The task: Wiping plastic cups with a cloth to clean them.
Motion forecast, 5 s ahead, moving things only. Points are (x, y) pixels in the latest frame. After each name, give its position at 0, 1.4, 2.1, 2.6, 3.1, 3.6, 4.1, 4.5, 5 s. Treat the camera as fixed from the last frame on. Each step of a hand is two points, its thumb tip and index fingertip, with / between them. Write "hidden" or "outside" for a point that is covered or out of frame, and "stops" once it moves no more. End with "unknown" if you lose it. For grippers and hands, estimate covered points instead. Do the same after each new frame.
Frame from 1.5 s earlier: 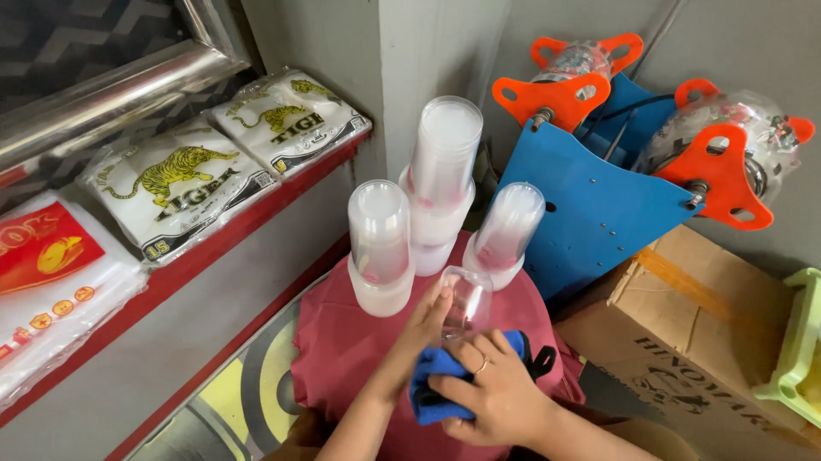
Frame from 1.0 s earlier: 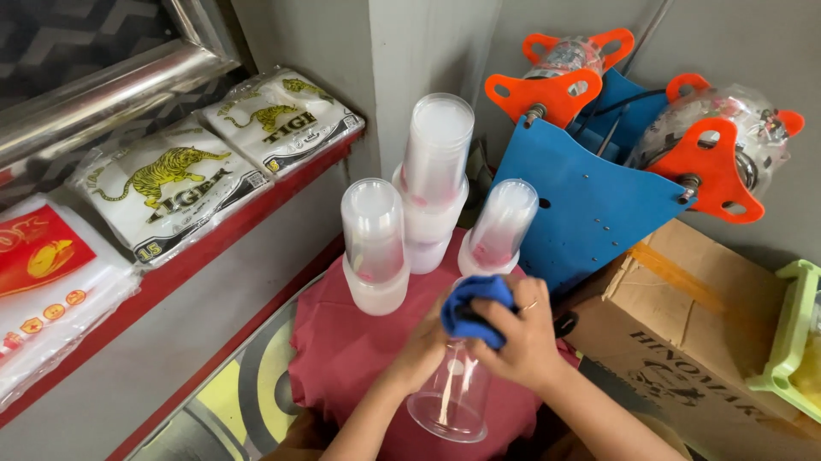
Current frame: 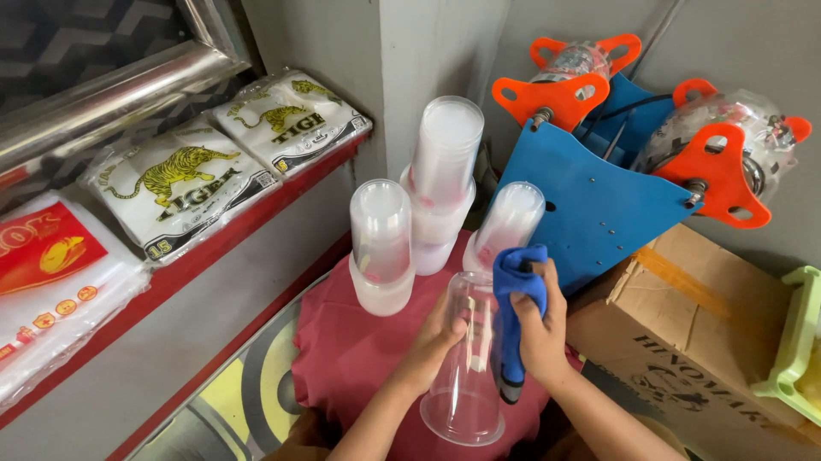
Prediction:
clear plastic cup: (467, 359) (463, 350) (455, 349) (460, 355) (452, 354) (461, 362) (445, 350) (446, 337) (457, 356)
blue cleaning cloth: (516, 307) (503, 310) (474, 299) (506, 311) (468, 305) (504, 315) (478, 306) (445, 366) (472, 333)
left hand: (462, 321)/(475, 274) (447, 302)/(470, 276) (445, 289)/(465, 272) (453, 302)/(476, 281) (436, 289)/(458, 277) (450, 301)/(475, 284) (419, 280)/(457, 271) (427, 286)/(443, 281) (445, 282)/(463, 275)
right hand: (516, 289)/(511, 289) (502, 285)/(497, 288) (460, 327)/(472, 282) (510, 275)/(489, 267) (457, 340)/(460, 292) (508, 275)/(488, 272) (473, 345)/(471, 294) (430, 419)/(403, 390) (470, 366)/(451, 332)

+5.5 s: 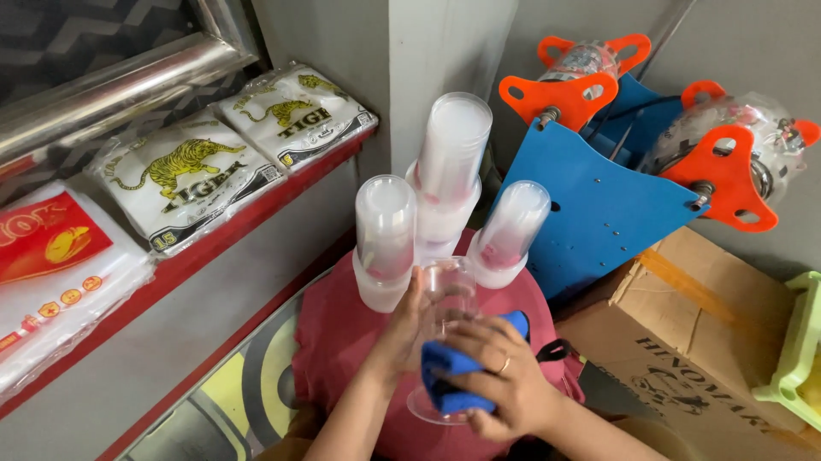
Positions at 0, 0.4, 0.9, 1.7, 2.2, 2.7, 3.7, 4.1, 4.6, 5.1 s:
clear plastic cup: (446, 336) (445, 341) (459, 347) (454, 352) (473, 344) (463, 348) (448, 338) (431, 343) (442, 357) (444, 341)
blue cleaning cloth: (459, 368) (457, 382) (486, 304) (494, 337) (484, 329) (474, 303) (477, 294) (465, 308) (465, 324) (474, 305)
left hand: (414, 266)/(464, 278) (407, 268)/(461, 281) (450, 300)/(462, 269) (425, 303)/(449, 281) (477, 335)/(475, 277) (513, 353)/(490, 294) (497, 338)/(464, 290) (488, 322)/(463, 296) (473, 314)/(462, 303) (485, 316)/(462, 299)
right hand: (464, 410)/(437, 374) (450, 453)/(424, 426) (498, 328)/(469, 293) (525, 360)/(479, 333) (490, 372)/(460, 330) (481, 316)/(456, 299) (476, 302)/(459, 278) (463, 324)/(446, 293) (464, 343)/(450, 317) (480, 315)/(461, 296)

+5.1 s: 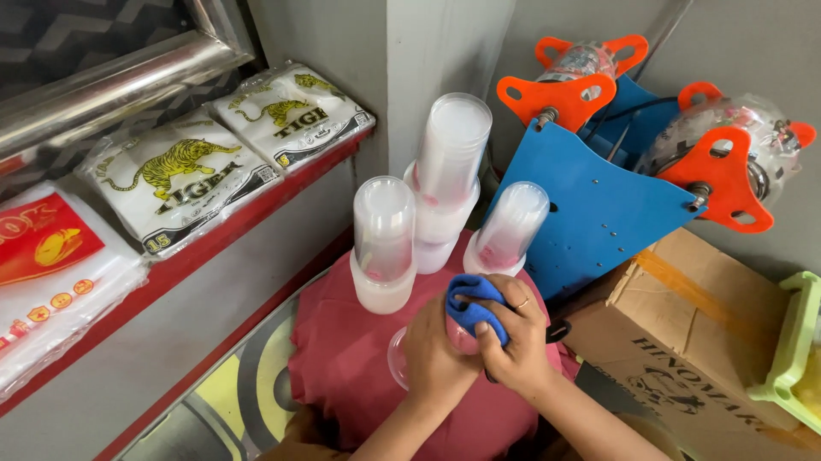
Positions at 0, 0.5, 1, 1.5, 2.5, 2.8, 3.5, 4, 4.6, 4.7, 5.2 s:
clear plastic cup: (444, 343) (453, 336) (449, 342) (452, 342) (463, 379) (447, 347) (421, 336) (447, 338) (456, 333) (456, 334) (442, 335)
blue cleaning cloth: (475, 307) (489, 298) (483, 315) (486, 326) (514, 336) (564, 320) (488, 344) (503, 344) (505, 350) (523, 326) (523, 335)
left hand: (485, 318)/(462, 300) (501, 329)/(460, 292) (498, 336)/(469, 302) (505, 350)/(472, 308) (502, 374)/(493, 317) (436, 342)/(423, 276) (373, 297)/(397, 291) (400, 297)/(421, 303) (471, 329)/(443, 306) (471, 335)/(434, 306) (473, 345)/(424, 306)
right hand: (481, 317)/(462, 297) (495, 304)/(479, 293) (486, 326)/(471, 314) (495, 329)/(479, 327) (527, 313)/(510, 334) (605, 286)/(562, 288) (497, 379)/(477, 334) (515, 381)/(495, 341) (508, 382)/(503, 340) (542, 337)/(516, 318) (558, 353)/(516, 338)

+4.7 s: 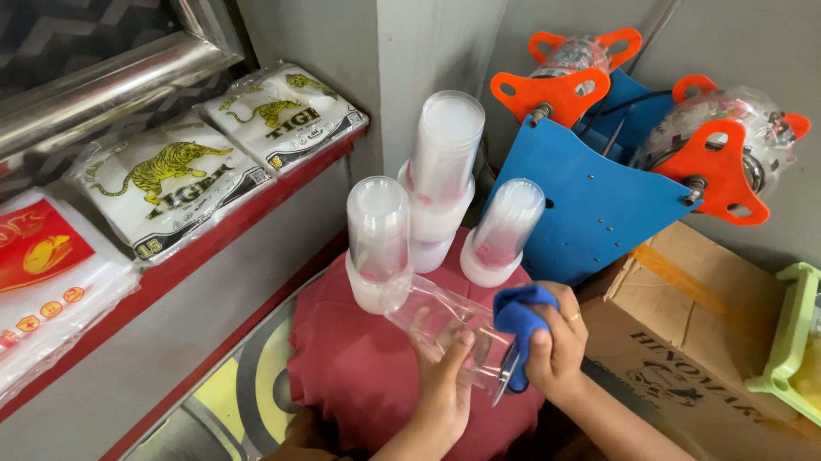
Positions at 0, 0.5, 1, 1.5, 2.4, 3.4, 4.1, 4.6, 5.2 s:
clear plastic cup: (453, 333) (439, 335) (437, 351) (437, 345) (434, 340) (429, 346) (446, 323) (428, 344) (432, 342)
blue cleaning cloth: (520, 324) (520, 334) (494, 359) (502, 340) (506, 339) (511, 343) (526, 332) (501, 348) (510, 340)
left hand: (468, 334)/(431, 305) (470, 344)/(421, 306) (455, 346)/(422, 337) (460, 349)/(407, 325) (459, 339)/(431, 318) (467, 353)/(427, 318) (475, 357)/(436, 314) (457, 348)/(428, 325) (467, 351)/(435, 313)
right hand: (539, 334)/(513, 316) (554, 351)/(513, 336) (506, 381)/(489, 352) (536, 296)/(526, 326) (539, 319)/(503, 328) (543, 319)/(506, 337) (555, 329)/(518, 335) (530, 341)/(498, 342) (547, 321)/(506, 325)

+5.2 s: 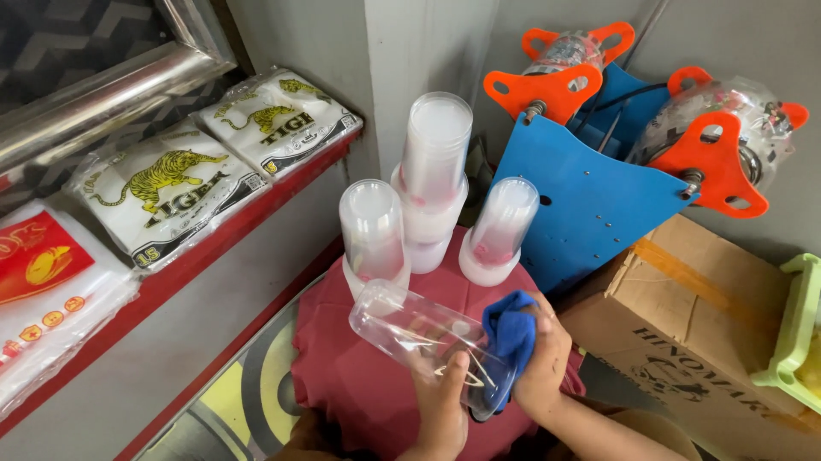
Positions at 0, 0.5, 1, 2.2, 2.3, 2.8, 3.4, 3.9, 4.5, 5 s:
clear plastic cup: (430, 343) (422, 342) (459, 342) (439, 307) (411, 301) (425, 315) (410, 310) (402, 307) (451, 272) (463, 273)
blue cleaning cloth: (507, 339) (501, 347) (500, 360) (508, 365) (522, 332) (467, 345) (460, 312) (426, 312) (440, 279) (450, 269)
left hand: (464, 351)/(432, 314) (459, 352)/(417, 317) (499, 382)/(440, 291) (467, 359)/(429, 262) (435, 347)/(406, 257) (459, 354)/(399, 270) (459, 343)/(422, 274) (449, 338)/(431, 278) (458, 324)/(402, 254) (494, 335)/(422, 247)
right hand: (543, 320)/(503, 324) (537, 333)/(496, 335) (504, 321)/(493, 290) (566, 282)/(551, 274) (578, 279)/(556, 276) (491, 342)/(484, 330) (500, 333)/(510, 305) (497, 333)/(468, 324) (463, 349)/(470, 309) (484, 336)/(465, 303)

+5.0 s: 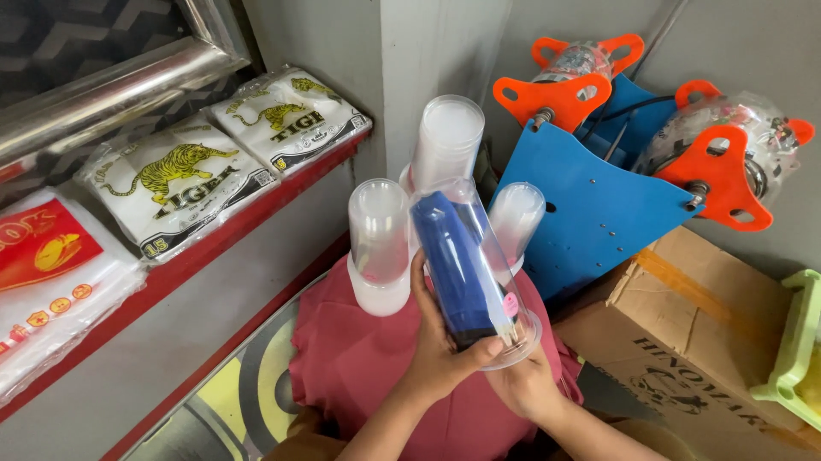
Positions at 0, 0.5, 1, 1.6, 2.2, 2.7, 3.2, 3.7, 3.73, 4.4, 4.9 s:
clear plastic cup: (471, 275) (468, 279) (465, 279) (448, 268) (460, 297) (467, 313) (447, 299) (455, 316) (456, 317) (469, 298) (457, 298)
blue cleaning cloth: (455, 271) (448, 267) (453, 272) (435, 263) (443, 288) (447, 296) (427, 286) (440, 307) (442, 308) (446, 284) (452, 297)
left hand: (501, 338)/(429, 248) (502, 339)/(425, 258) (492, 346)/(420, 255) (484, 328)/(404, 252) (493, 358)/(460, 294) (499, 356)/(475, 295) (489, 334)/(457, 277) (485, 367)/(458, 289) (483, 368)/(450, 284) (510, 362)/(451, 274) (494, 364)/(432, 268)
right hand: (488, 339)/(470, 306) (476, 335)/(464, 301) (476, 352)/(465, 328) (447, 357)/(439, 310) (488, 343)/(478, 307) (489, 351)/(464, 319) (478, 333)/(456, 314) (489, 338)/(474, 325) (489, 336)/(475, 321) (498, 353)/(488, 318) (512, 353)/(514, 375)

